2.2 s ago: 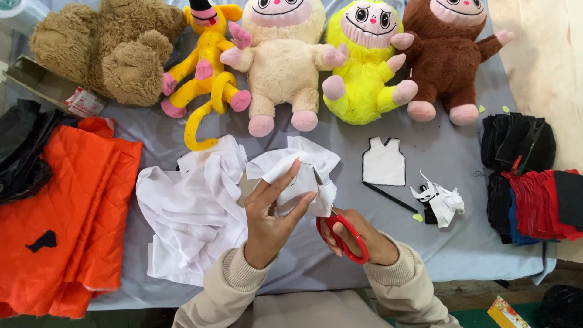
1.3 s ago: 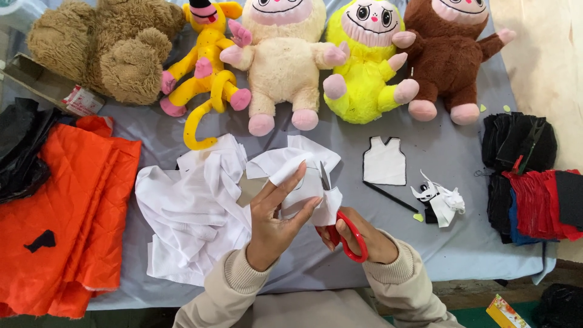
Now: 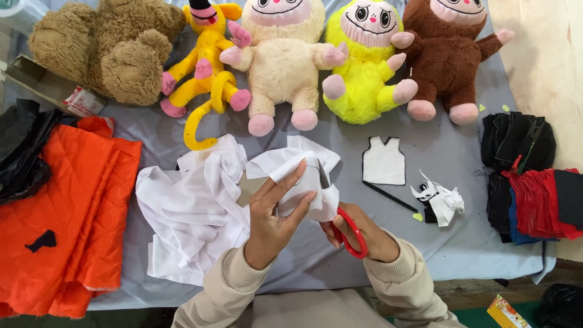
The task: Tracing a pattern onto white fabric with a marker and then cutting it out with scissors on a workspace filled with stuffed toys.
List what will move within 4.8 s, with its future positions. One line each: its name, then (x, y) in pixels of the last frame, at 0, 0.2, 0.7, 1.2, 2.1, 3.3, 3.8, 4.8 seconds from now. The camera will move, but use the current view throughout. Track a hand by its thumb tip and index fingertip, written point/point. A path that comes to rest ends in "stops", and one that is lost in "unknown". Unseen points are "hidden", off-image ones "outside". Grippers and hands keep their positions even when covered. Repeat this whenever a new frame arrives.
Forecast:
red-handled scissors: (337, 214) (337, 217) (338, 217) (339, 216) (346, 216) (347, 217) (347, 216) (359, 179)
left hand: (314, 194)/(305, 163) (314, 195)/(303, 163) (317, 200)/(307, 166) (317, 198)/(308, 161) (301, 193)/(305, 160) (299, 196)/(311, 161) (299, 195)/(310, 161) (320, 215)/(334, 175)
right hand: (336, 212)/(330, 237) (339, 216)/(327, 236) (337, 212)/(326, 240) (337, 213)/(329, 237) (341, 220)/(338, 235) (343, 221)/(347, 236) (342, 221)/(347, 236) (338, 192)/(343, 186)

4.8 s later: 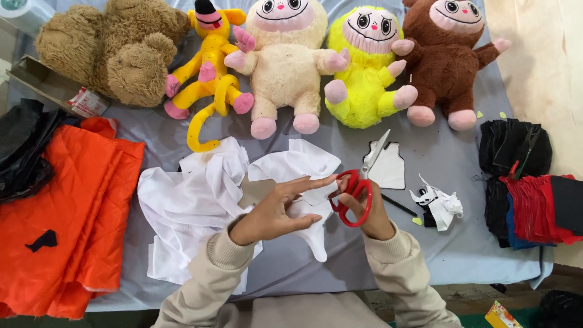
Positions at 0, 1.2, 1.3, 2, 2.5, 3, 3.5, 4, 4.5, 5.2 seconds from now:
red-handled scissors: (359, 181) (360, 174) (360, 176) (365, 185) (348, 208) (339, 220) (342, 218) stops
white fabric piece with traced pattern: (303, 187) (300, 171) stops
left hand: (322, 216)/(336, 176) (269, 177)/(282, 171) (276, 186)/(285, 180) (313, 202)/(312, 179) (314, 181)/(303, 159) (318, 178)/(311, 158) (320, 179)/(310, 153) (322, 184)/(312, 155) (321, 188)/(311, 156) (320, 192)/(316, 158)
right hand: (338, 194)/(343, 188) (332, 179)/(343, 172) (332, 178)/(344, 174) (334, 189)/(345, 188) (348, 212)/(331, 216) (350, 229)/(323, 241) (346, 226)/(327, 237) (344, 220)/(329, 237) (343, 222)/(326, 236) (346, 228)/(335, 236)

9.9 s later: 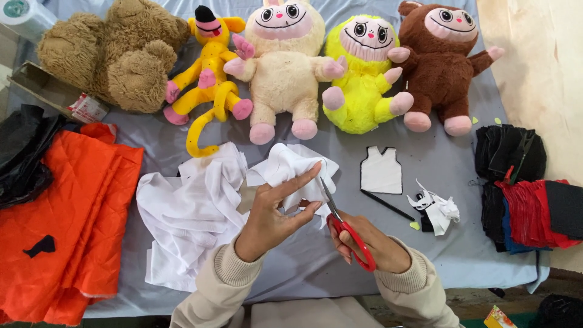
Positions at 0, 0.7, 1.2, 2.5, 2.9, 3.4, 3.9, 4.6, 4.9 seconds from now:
left hand: (315, 206)/(317, 170) (319, 206)/(317, 165) (319, 207)/(316, 168) (323, 198)/(317, 165) (326, 201)/(320, 166) (327, 202)/(320, 165) (321, 198)/(316, 168) (320, 200)/(303, 177) (320, 199)/(302, 175)

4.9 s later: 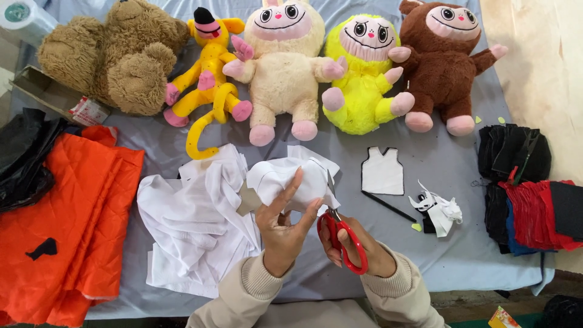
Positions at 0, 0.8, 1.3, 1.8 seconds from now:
left hand: (320, 201)/(301, 177) (291, 189)/(263, 153) (301, 198)/(301, 179) (314, 198)/(293, 175)

